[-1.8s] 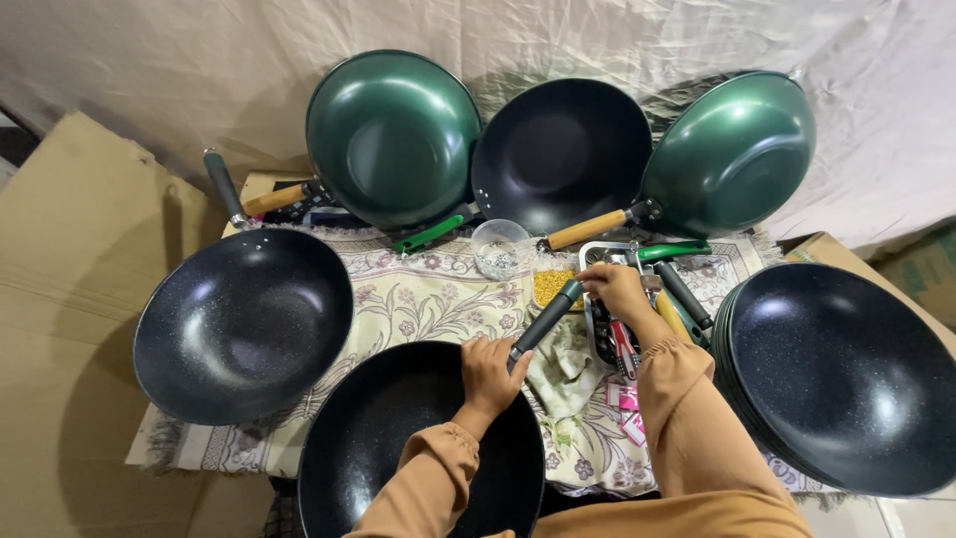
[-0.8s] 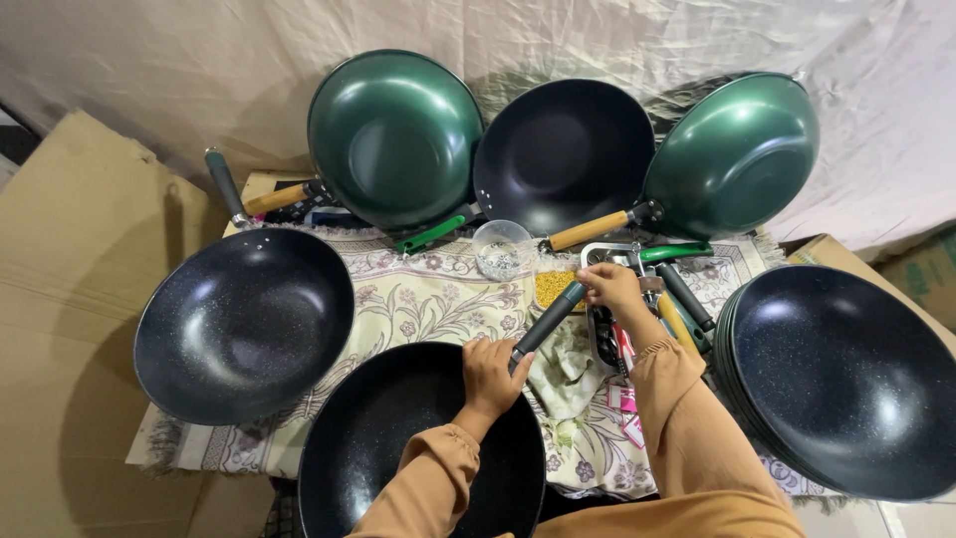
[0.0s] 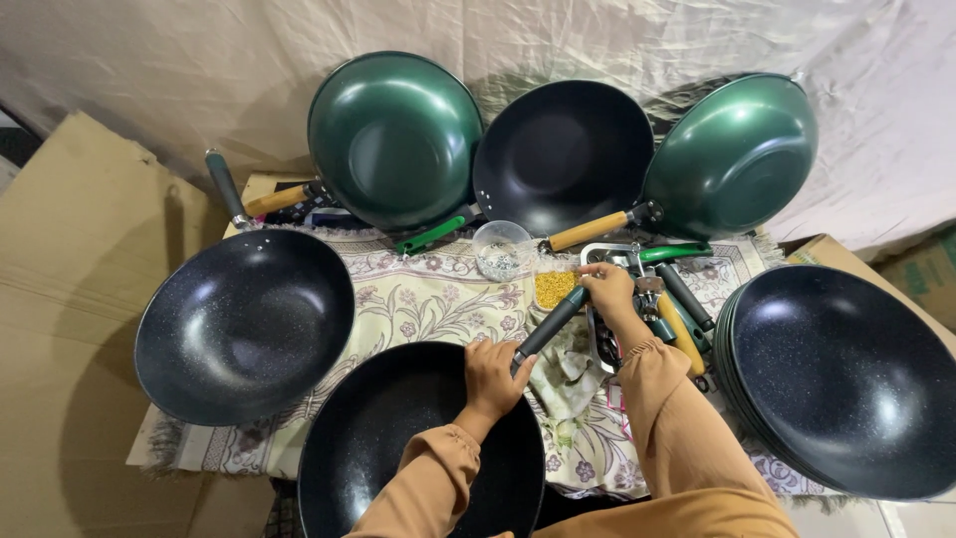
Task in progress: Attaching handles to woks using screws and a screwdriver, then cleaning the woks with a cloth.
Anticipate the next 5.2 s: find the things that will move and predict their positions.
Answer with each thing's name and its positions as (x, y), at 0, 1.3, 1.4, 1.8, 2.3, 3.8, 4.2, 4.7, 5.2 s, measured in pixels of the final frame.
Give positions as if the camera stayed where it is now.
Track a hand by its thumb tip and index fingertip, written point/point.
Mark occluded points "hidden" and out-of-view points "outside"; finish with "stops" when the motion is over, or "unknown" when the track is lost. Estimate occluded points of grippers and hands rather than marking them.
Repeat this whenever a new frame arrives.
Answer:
right hand: (582, 280)/(582, 270) (591, 280)/(587, 269) (591, 278)/(586, 269) (589, 276)/(587, 270) (582, 273)/(588, 274) (592, 297)/(582, 286) (588, 286)/(580, 274) (580, 277)/(584, 273) (577, 278)/(581, 274)

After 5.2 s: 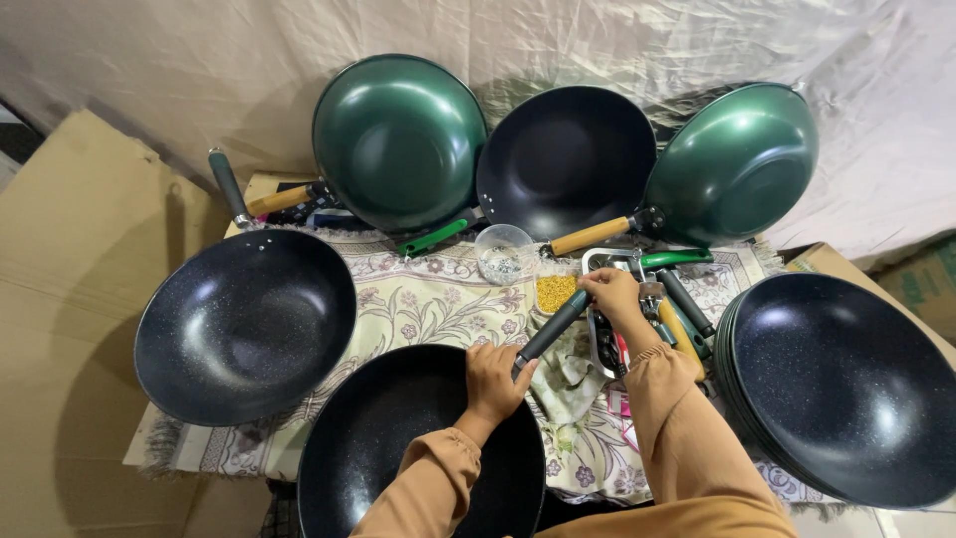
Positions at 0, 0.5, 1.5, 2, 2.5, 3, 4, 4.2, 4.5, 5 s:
left hand: (538, 362)/(520, 353) (537, 362)/(520, 353) (538, 363)/(521, 353) (538, 362)/(520, 353) (544, 367)/(523, 349) (595, 332)/(572, 306) (591, 317)/(573, 315) stops
right hand: (578, 282)/(582, 279) (597, 289)/(591, 272) (584, 277)/(593, 283) (584, 280)/(592, 281) (590, 289)/(593, 279) (600, 295)/(597, 279) (603, 284)/(595, 278) (594, 286)/(595, 288) stops

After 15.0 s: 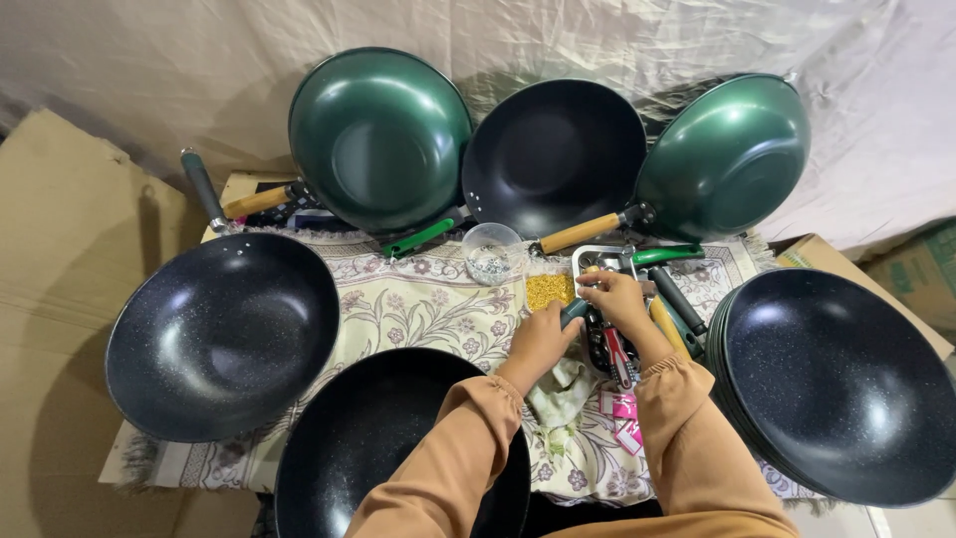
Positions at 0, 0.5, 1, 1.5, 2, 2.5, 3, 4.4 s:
left hand: (581, 323)/(564, 316) (578, 325)/(561, 320) (580, 327)/(561, 322) (579, 327)/(559, 321) (576, 338)/(559, 318) (544, 366)/(521, 358) (541, 367)/(522, 363) (548, 366)/(529, 357)
right hand: (580, 291)/(580, 279) (595, 308)/(585, 296) (586, 306)/(584, 297) (587, 299)/(584, 292) (579, 290)/(583, 287) (581, 293)/(584, 292) (581, 294)/(586, 289) (592, 289)/(597, 293)

